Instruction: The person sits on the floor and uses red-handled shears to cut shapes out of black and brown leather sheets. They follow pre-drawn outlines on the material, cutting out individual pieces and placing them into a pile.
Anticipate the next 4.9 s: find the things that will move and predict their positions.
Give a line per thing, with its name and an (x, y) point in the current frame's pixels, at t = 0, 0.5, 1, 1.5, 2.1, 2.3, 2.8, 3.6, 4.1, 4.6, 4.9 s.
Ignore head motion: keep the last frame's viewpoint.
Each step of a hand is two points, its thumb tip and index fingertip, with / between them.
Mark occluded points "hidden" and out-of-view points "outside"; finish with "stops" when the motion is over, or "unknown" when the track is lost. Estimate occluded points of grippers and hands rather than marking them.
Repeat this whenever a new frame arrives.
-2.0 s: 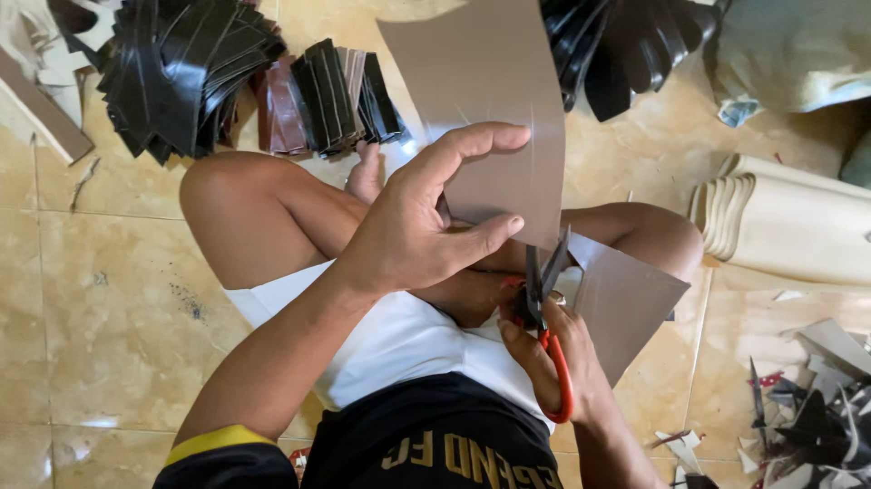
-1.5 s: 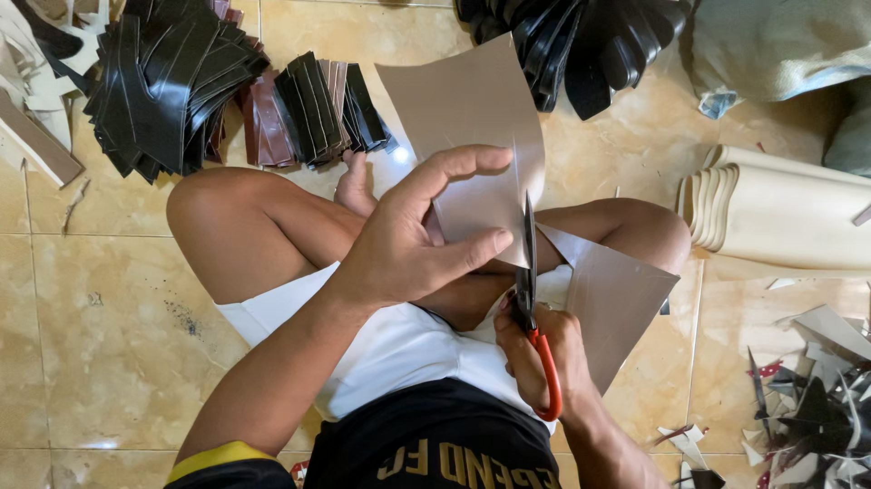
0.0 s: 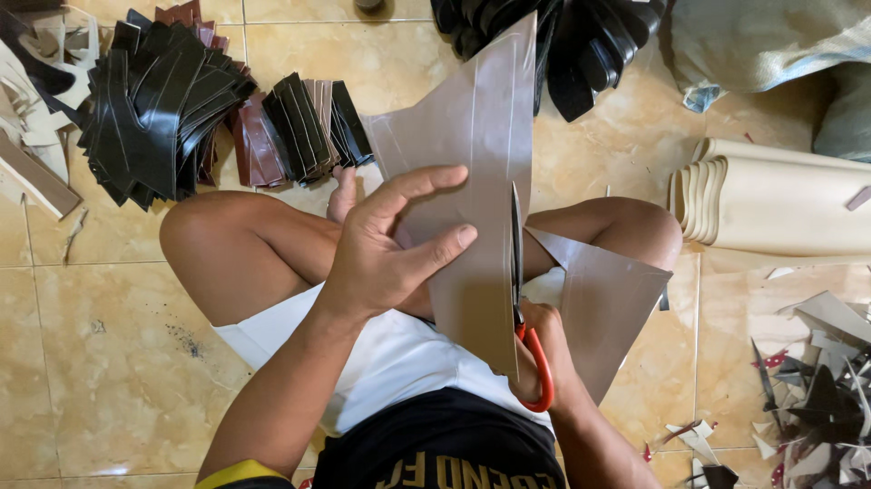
red-handled shears: (521, 306) (533, 278) (542, 265) (553, 255) (624, 261) (582, 263) (514, 311) (502, 325) stops
brown leather strap piece: (470, 190) (481, 218) (494, 241) (500, 270) (432, 171) (458, 213) (423, 162) (467, 190) (479, 175) (492, 195) (488, 192)
left hand: (467, 241)/(456, 180) (486, 272)/(480, 208) (491, 286)/(486, 220) (496, 311)/(500, 248) (406, 278)/(362, 181) (501, 273)/(493, 241) (488, 236)/(481, 198) (476, 263)/(478, 166) (489, 275)/(492, 174) (489, 271)/(491, 178) (481, 242)/(473, 158)
right hand: (490, 320)/(497, 340) (498, 295)/(500, 302) (502, 282)/(508, 285) (513, 273)/(516, 279) (556, 283)/(536, 279) (514, 275)/(513, 270) (482, 320)/(493, 312) (475, 335)/(483, 326) (481, 338)/(491, 360) (479, 336)/(488, 325) (480, 345)/(482, 357)

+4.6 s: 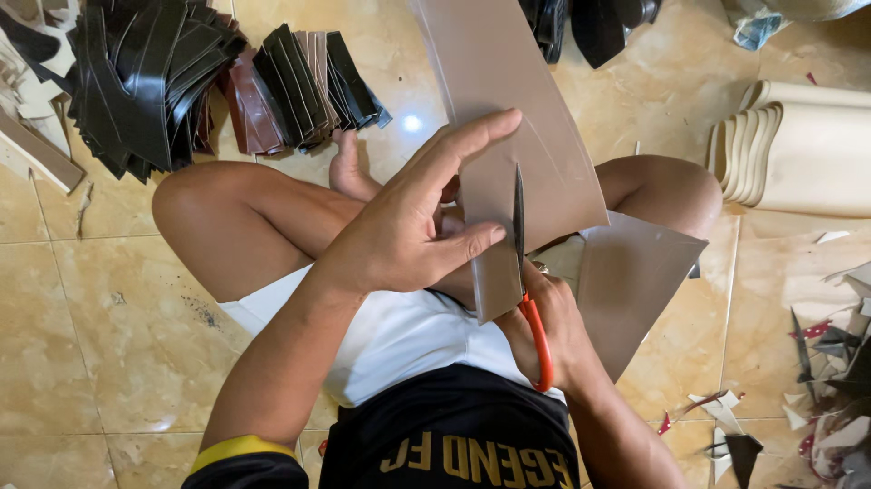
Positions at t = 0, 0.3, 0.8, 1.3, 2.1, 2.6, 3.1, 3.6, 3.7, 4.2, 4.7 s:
red-handled shears: (525, 283) (521, 283) (527, 272) (539, 274) (541, 341) (553, 353) (531, 239) (528, 251) (531, 244) (557, 316) (571, 306)
brown leather strap piece: (510, 149) (505, 146) (511, 175) (510, 217) (538, 254) (526, 224) (528, 261) (532, 296) (539, 305) (447, 301) (451, 309)
left hand: (505, 238)/(508, 129) (496, 205)/(487, 104) (496, 205)/(486, 128) (473, 199)/(436, 115) (481, 293)/(517, 204) (494, 286)/(487, 188) (504, 251)/(493, 172) (505, 255)/(503, 178) (512, 264)/(510, 186) (446, 283)/(494, 239) (444, 300)/(483, 247)
right hand: (494, 303)/(505, 290) (497, 311)/(498, 322) (498, 303)/(508, 303) (510, 336)/(509, 327) (535, 375)/(530, 387) (508, 352)/(501, 344) (507, 293)/(500, 275) (506, 273)/(498, 248) (513, 254)/(504, 231) (528, 339)/(527, 322) (531, 313)/(529, 307)

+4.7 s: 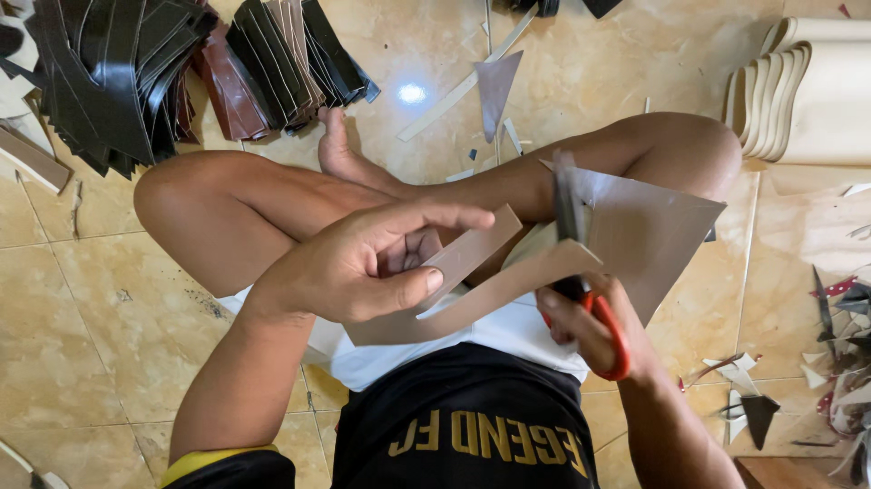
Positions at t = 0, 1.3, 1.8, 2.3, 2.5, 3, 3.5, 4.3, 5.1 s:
red-handled shears: (578, 278) (521, 276) (529, 282) (543, 288) (544, 288) (556, 277) (648, 263) (818, 293) (666, 230)
brown leather strap piece: (442, 299) (449, 142) (457, 146) (485, 148) (487, 149) (191, 61) outside stops
pointed brown leather sheet: (642, 238) (642, 238) (642, 238) (642, 238) (642, 238) (642, 238) (642, 238) (653, 248) (468, 49)
left hand: (438, 284)/(479, 224) (454, 178)/(463, 171) (466, 184)/(469, 179) (464, 190)/(464, 184) (466, 194)/(464, 184) (150, 90)/(139, 79) (392, 174)/(390, 141) (637, 260)/(661, 229) (480, 145)/(465, 113)
right hand: (536, 288)/(534, 280) (495, 293)/(502, 303) (501, 292)/(518, 313) (519, 305)/(551, 321) (524, 301)/(557, 321) (529, 283)/(539, 289) (611, 265)/(630, 262) (747, 286)/(719, 268) (622, 247)/(640, 242)

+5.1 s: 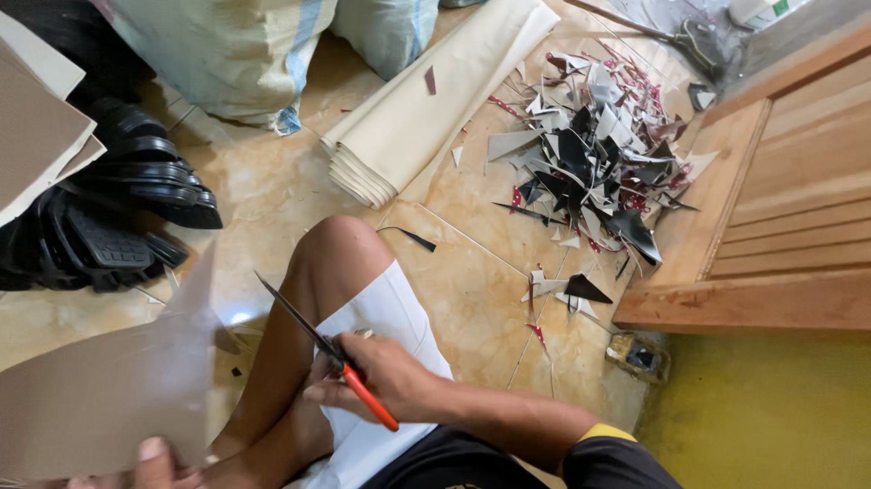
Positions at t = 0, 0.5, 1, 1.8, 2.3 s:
red-handled shears: (333, 353) (347, 342) (267, 375) (399, 149) (263, 194)
pointed brown leather sheet: (116, 394) outside outside (79, 204) hidden
left hand: (194, 429)/(164, 422) (127, 368)/(49, 338) (119, 399)/(35, 373) (72, 331)/(101, 272) (300, 247)/(273, 249)
right hand: (313, 400)/(335, 372) (322, 368)/(339, 373) (246, 416)/(261, 395) (414, 172)/(414, 137) (309, 212)/(306, 203)

